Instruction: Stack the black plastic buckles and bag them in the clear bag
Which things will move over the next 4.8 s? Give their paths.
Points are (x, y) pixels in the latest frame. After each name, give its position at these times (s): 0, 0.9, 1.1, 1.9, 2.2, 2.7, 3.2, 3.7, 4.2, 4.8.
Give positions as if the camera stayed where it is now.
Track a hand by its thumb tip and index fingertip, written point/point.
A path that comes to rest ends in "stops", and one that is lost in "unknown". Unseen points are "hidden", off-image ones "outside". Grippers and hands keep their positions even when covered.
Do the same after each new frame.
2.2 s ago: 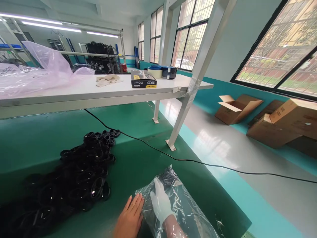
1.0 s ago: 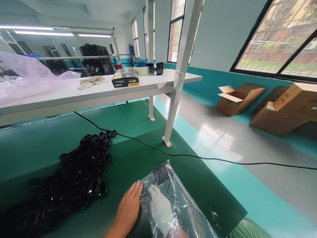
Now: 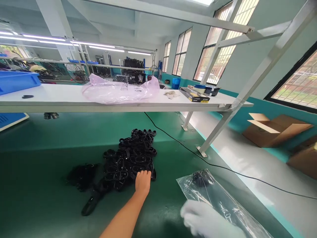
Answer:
long stack of black buckles: hidden (156, 193) (155, 192) (151, 210) (152, 210) (150, 209) (148, 210) (150, 204) (149, 208) (156, 208)
small bundle of black buckles: hidden (141, 199) (139, 203) (126, 200) stops
left hand: (148, 176)/(150, 175) (135, 203)/(136, 210) (135, 208)/(143, 201) (145, 209)/(154, 201) (146, 204)/(156, 201) (150, 196)/(152, 195) (143, 200)/(151, 192) (144, 203)/(147, 203) (144, 216)/(143, 219) (129, 197)/(132, 195)
right hand: (191, 221)/(187, 223) (161, 189)/(162, 192) (161, 190)/(160, 184) (148, 225)/(147, 207) (151, 226)/(147, 208) (156, 208)/(149, 207) (151, 208)/(151, 197) (149, 214)/(147, 196) (145, 222)/(144, 204) (149, 213)/(153, 205)

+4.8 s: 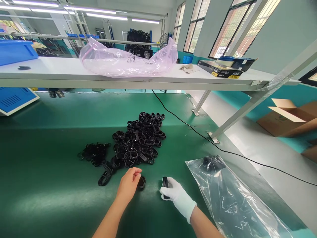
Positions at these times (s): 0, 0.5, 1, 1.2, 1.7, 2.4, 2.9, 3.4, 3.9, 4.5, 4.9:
small bundle of black buckles: (141, 182) (155, 192) (161, 189) (162, 190) (161, 189) hidden hidden hidden hidden hidden hidden
thin bundle of black oval buckles: hidden (139, 180) (139, 180) (139, 180) (139, 180) (147, 183) (153, 188) (156, 191) hidden hidden hidden
small bundle of black buckles: hidden hidden hidden hidden hidden hidden hidden hidden hidden (146, 187) (152, 192)
left hand: (140, 175)/(142, 173) (154, 203)/(154, 179) (162, 201)/(162, 179) (161, 203)/(163, 180) (161, 201)/(162, 179) (145, 191)/(149, 177) (151, 200)/(155, 177) (158, 203)/(158, 179) (129, 160)/(131, 149) (148, 195)/(145, 178) (151, 205)/(153, 181)
right hand: (160, 190)/(163, 182) (166, 186)/(166, 178) (166, 185)/(164, 179) (166, 186)/(165, 178) (167, 185)/(164, 178) (163, 189)/(163, 183) (164, 189)/(163, 183) (164, 189)/(163, 184) (159, 191)/(162, 182) stops

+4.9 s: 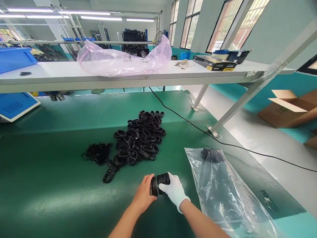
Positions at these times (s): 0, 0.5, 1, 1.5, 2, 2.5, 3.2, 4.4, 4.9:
small bundle of black buckles: (154, 186) (158, 181) hidden hidden hidden hidden hidden hidden hidden
left hand: (154, 198)/(155, 176) (160, 192)/(159, 171) (159, 185)/(159, 172) (158, 172)/(159, 173) (142, 164)/(142, 164) (148, 189)/(148, 189) (154, 194)/(153, 174) (160, 199)/(156, 180) (156, 196)/(154, 179)
right hand: (162, 185)/(164, 179) (165, 180)/(167, 174) (159, 181)/(171, 169) (159, 181)/(170, 170) (160, 182)/(170, 170) (160, 182)/(171, 170) (160, 182)/(170, 170) (163, 180)/(173, 167) (159, 189)/(170, 167)

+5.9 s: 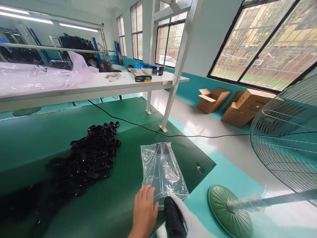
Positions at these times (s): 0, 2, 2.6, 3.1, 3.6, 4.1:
clear plastic bag: (162, 173) (164, 161) (162, 162) (164, 151) (161, 152) (160, 151)
long stack of black buckles: (174, 218) (148, 154) (148, 156) (150, 152) stops
right hand: (169, 235)/(171, 195) (147, 156)/(154, 146) (147, 162)/(151, 149) (152, 158)/(154, 150) (154, 157)/(155, 152) (155, 153)/(154, 153)

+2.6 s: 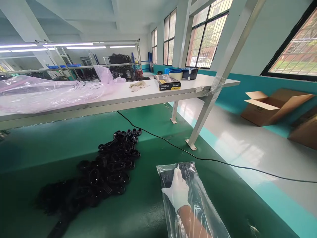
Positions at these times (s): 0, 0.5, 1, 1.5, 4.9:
clear plastic bag: (188, 204) (191, 188) (187, 186) (185, 183) (181, 199)
long stack of black buckles: (169, 178) (172, 175) (172, 173) (170, 172) (164, 173)
right hand: (167, 188)/(173, 170) (174, 184)/(178, 173) (177, 184)/(178, 175) (179, 177)/(177, 176) (176, 191)/(171, 182)

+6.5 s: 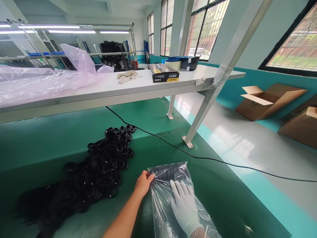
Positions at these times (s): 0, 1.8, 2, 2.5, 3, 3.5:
clear plastic bag: (177, 204) (151, 208) hidden hidden hidden hidden
heap of black plastic buckles: (92, 177) (92, 177) (92, 177) (88, 188) (83, 211) outside
left hand: (153, 174)/(151, 177) (46, 224)/(54, 219) (44, 185)/(52, 186) (81, 162)/(83, 167) (73, 186)/(75, 192) outside
right hand: (174, 197)/(171, 181) (94, 235)/(98, 221) (89, 193)/(93, 186) (92, 173)/(107, 157) (95, 186)/(90, 176) (72, 230)/(54, 233)

